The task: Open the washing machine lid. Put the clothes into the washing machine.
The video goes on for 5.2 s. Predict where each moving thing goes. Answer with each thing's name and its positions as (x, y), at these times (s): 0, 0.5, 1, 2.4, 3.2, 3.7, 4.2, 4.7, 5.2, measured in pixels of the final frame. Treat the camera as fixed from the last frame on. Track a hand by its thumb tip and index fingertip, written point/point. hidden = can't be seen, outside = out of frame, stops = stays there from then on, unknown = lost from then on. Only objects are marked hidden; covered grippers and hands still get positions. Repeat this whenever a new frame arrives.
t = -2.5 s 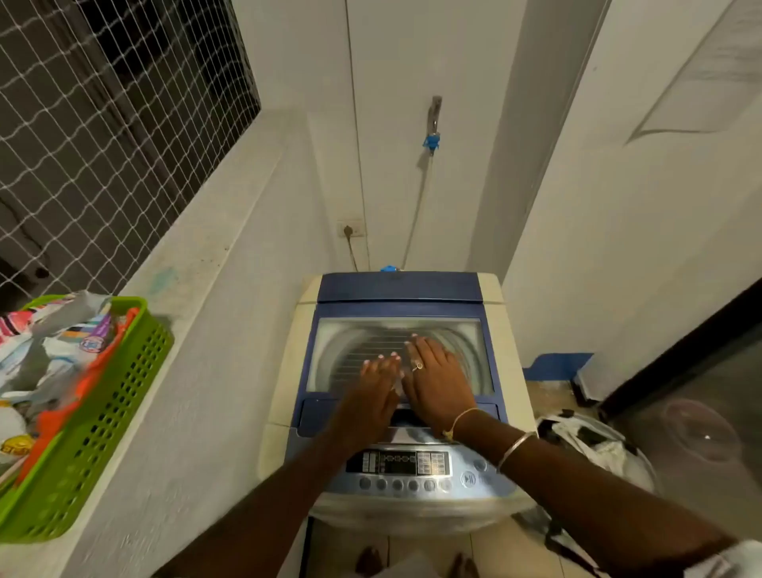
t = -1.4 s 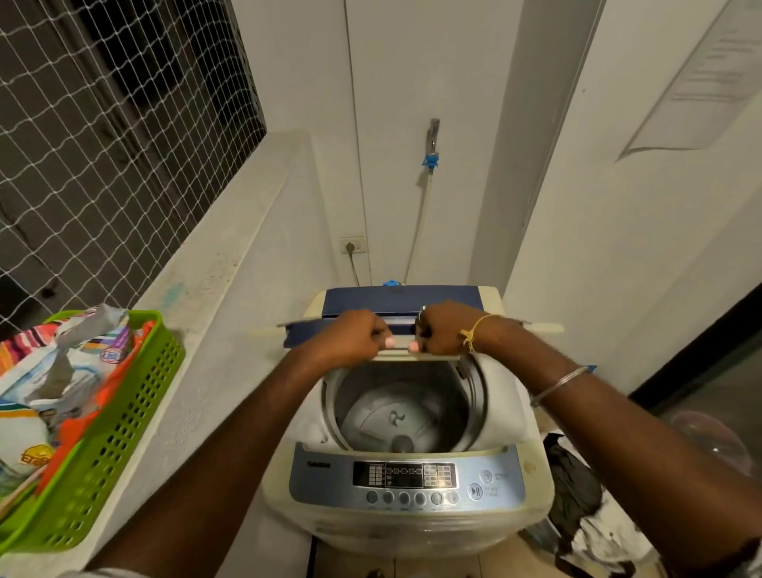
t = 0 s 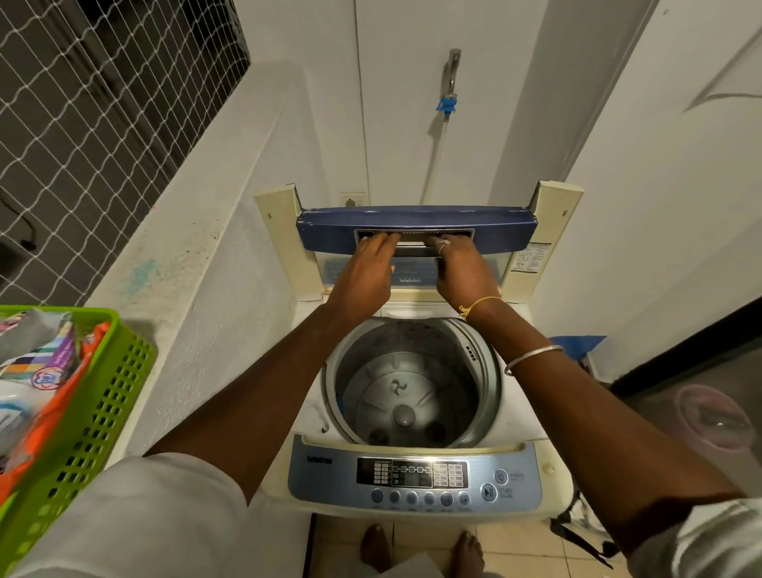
white and dark grey clothes bundle: (631, 449) (631, 449) (631, 449) (631, 449) (621, 451) (661, 406) (547, 336) (397, 352) (406, 390)
left hand: (393, 266)/(392, 235) (392, 279)/(388, 256) (391, 306)/(387, 282) (637, 468)/(633, 447) (631, 480)/(628, 435) (684, 393)/(674, 373) (508, 300)/(521, 301) (359, 334)/(364, 346) (397, 343)/(400, 342)
right hand: (439, 271)/(430, 240) (430, 271)/(440, 243) (426, 299)/(439, 263) (638, 488)/(647, 462) (636, 465)/(633, 450) (657, 434)/(709, 420) (593, 341)/(600, 334) (449, 345)/(450, 340) (452, 339)/(456, 331)

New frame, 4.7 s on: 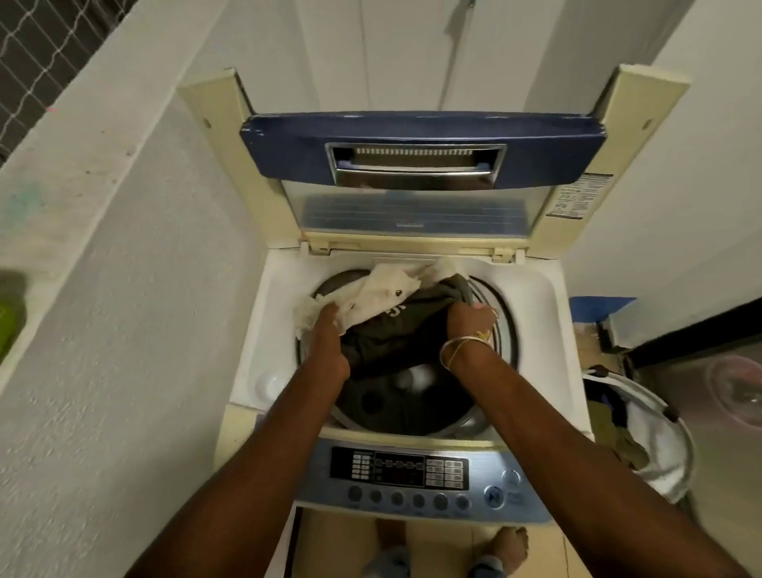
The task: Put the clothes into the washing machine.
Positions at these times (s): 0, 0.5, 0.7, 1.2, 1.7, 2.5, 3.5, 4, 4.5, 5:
white and dark grey clothes bundle: (393, 312) (402, 356) (402, 356) (402, 356) (402, 356) (402, 356) (402, 356) hidden hidden hidden
olive green garment: (613, 435) (613, 435) (613, 435) (613, 435) (637, 429) (648, 410) (426, 306) (421, 367) stops
left hand: (342, 292)/(350, 306) (390, 305)/(394, 303) (478, 295)/(480, 292) (703, 361)/(702, 367) (625, 398)/(621, 397) (673, 445)/(624, 396) (415, 308)/(416, 309) (413, 325)/(411, 325) (673, 323)/(680, 320) (628, 381)/(631, 378)
right hand: (456, 310)/(457, 303) (460, 302)/(467, 292) (511, 302)/(522, 286) (706, 368)/(710, 365) (627, 412)/(636, 413) (668, 405)/(677, 401) (476, 307)/(459, 309) (442, 314)/(444, 322) (675, 326)/(673, 326) (624, 398)/(627, 397)

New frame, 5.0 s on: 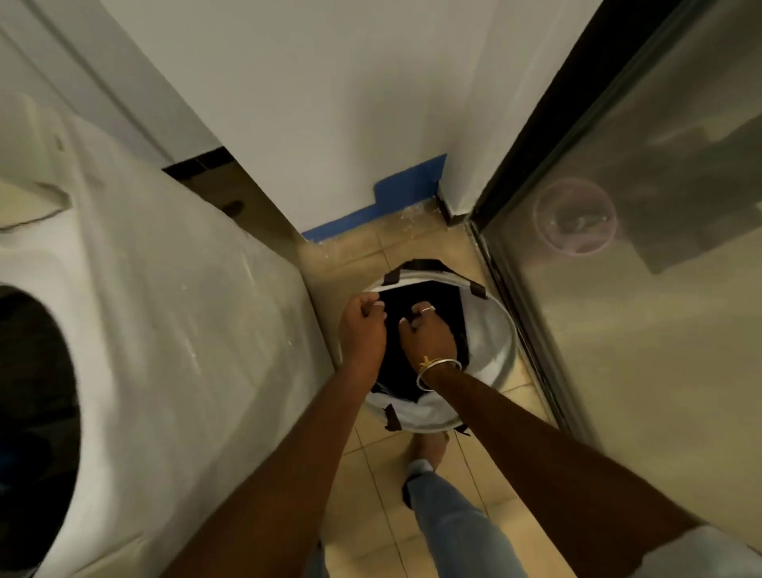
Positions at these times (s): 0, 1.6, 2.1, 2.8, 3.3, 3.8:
black garment: (419, 328) (124, 397) outside outside outside outside
left hand: (381, 303)/(385, 297) (37, 276)/(96, 249) outside outside outside outside

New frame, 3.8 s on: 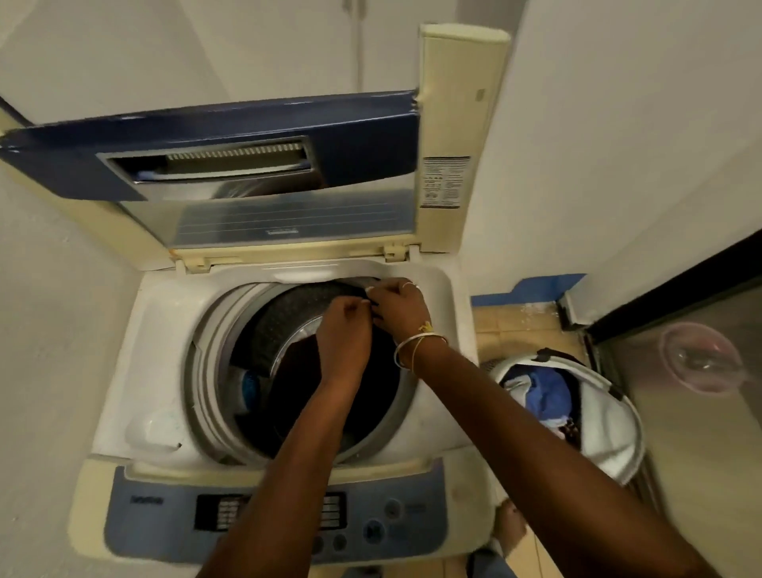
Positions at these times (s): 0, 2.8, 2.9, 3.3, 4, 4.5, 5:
grey and blue garment: (538, 396) hidden (304, 320) (310, 343) (332, 341) (332, 341) hidden
black garment: hidden (562, 403) (562, 403) (562, 403) (562, 403) (562, 403) (543, 422)

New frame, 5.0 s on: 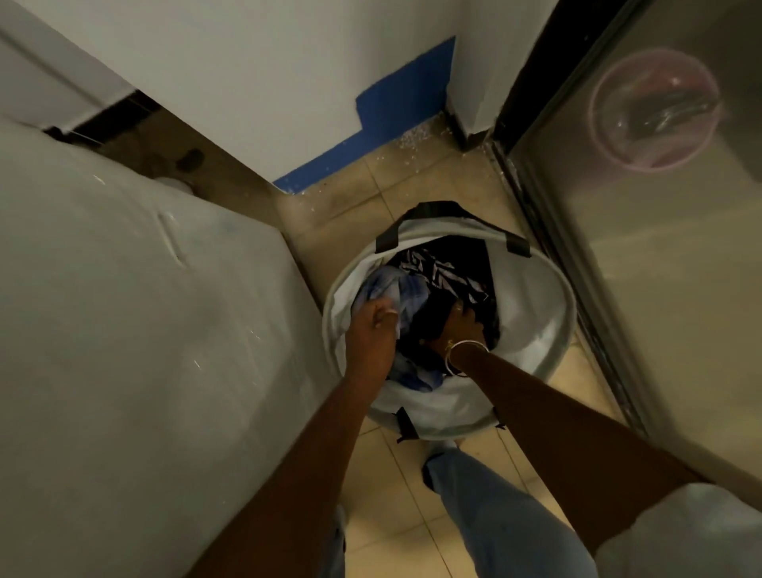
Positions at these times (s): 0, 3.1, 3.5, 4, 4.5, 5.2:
black garment: (443, 312) outside outside outside outside outside

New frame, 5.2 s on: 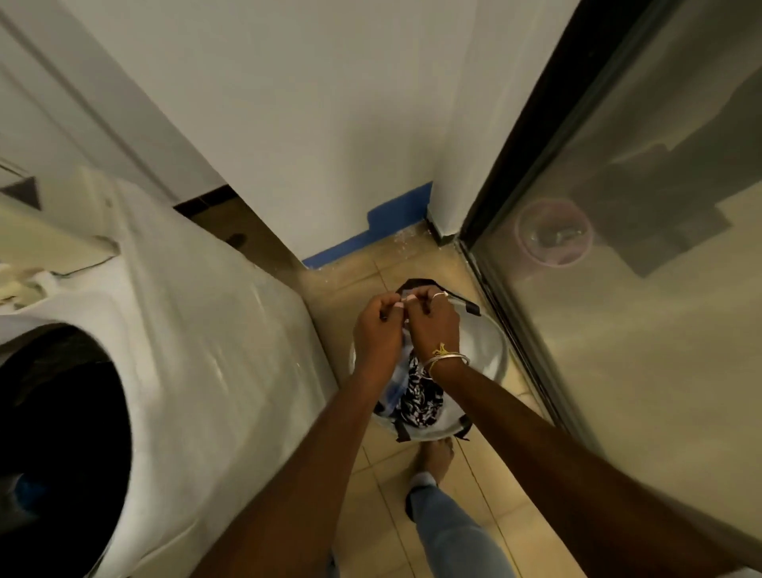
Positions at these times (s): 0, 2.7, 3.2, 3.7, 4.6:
blue plaid and leaf-print clothes bundle: (413, 387) outside (1, 433) outside outside
left hand: (399, 304)/(404, 303) outside outside outside/(1, 424) outside
right hand: (412, 297)/(408, 297) outside outside outside outside

